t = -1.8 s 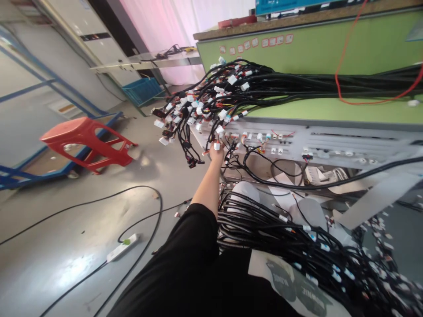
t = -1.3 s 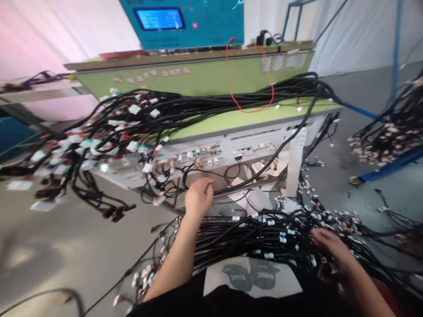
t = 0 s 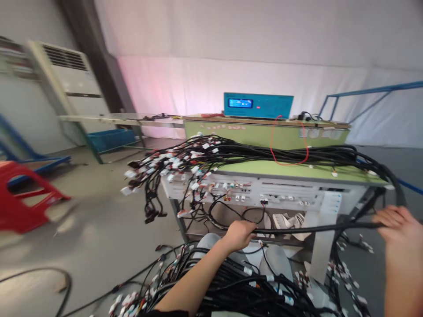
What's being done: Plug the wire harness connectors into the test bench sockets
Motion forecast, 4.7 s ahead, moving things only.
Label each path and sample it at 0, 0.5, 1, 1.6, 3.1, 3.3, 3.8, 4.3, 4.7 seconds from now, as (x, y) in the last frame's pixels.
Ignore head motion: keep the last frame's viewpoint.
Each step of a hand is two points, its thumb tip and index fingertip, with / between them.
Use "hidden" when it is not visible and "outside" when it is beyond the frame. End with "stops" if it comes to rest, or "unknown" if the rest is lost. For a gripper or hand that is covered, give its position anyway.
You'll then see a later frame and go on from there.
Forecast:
black wire harness with white connectors: (311, 229) (306, 204) (341, 226) (321, 277) (298, 269) (300, 262) (326, 248) (324, 246) (320, 243)
left hand: (254, 234)/(254, 231) (256, 222)/(256, 221) (287, 186)/(285, 176) (343, 213)/(352, 216) (260, 213)/(260, 215) (260, 215)/(259, 216) (279, 204)/(279, 207) (270, 199)/(270, 201) (265, 198)/(265, 200)

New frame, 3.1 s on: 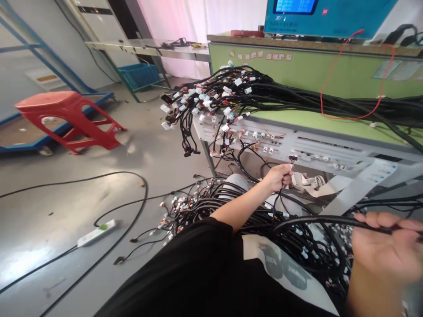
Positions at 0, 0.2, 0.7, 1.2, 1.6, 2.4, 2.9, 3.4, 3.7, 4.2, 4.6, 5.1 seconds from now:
black wire harness with white connectors: (327, 219) (329, 215) (357, 211) (354, 209) (351, 206) (364, 197) (376, 189) (400, 219) (393, 232) (365, 229) (362, 224) (353, 221)
left hand: (293, 167)/(293, 168) (290, 169)/(289, 169) (311, 163)/(311, 165) (302, 156)/(302, 158) (296, 154)/(296, 157) (414, 223)/outside (344, 174)/(344, 172) (399, 219)/(417, 214) (404, 236)/(418, 242) (394, 221)/(381, 223) (385, 203)/(373, 204) (369, 194)/(363, 196)
right hand: (405, 230)/(409, 229) (395, 224)/(404, 226) outside (414, 226)/(415, 228) (407, 222)/(406, 225) unknown

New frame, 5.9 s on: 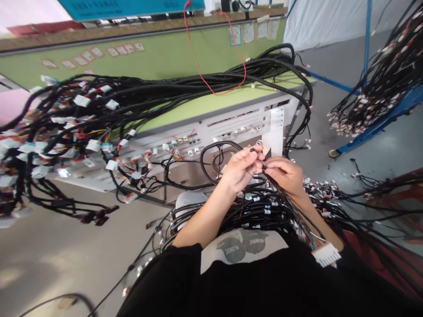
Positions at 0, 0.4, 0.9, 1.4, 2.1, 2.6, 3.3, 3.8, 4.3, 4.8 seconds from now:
black wire harness with white connectors: (263, 169) (260, 164) (258, 165) (258, 166) (256, 170) (256, 169) (255, 161) (268, 151) (266, 150) (210, 158)
left hand: (259, 152)/(261, 149) (258, 163)/(258, 159) (256, 169)/(258, 165) (256, 172)/(259, 169) (253, 176)/(257, 178) (254, 177)/(256, 179) (241, 157)/(240, 157) (247, 146)/(248, 134) (269, 154)/(275, 151) (199, 138)/(207, 146)
right hand: (267, 171)/(267, 168) (268, 163)/(266, 160) (265, 168)/(261, 167) (264, 173)/(258, 175) (262, 176)/(256, 178) (261, 175)/(258, 175) (276, 198)/(270, 173) (289, 170)/(279, 164) unknown

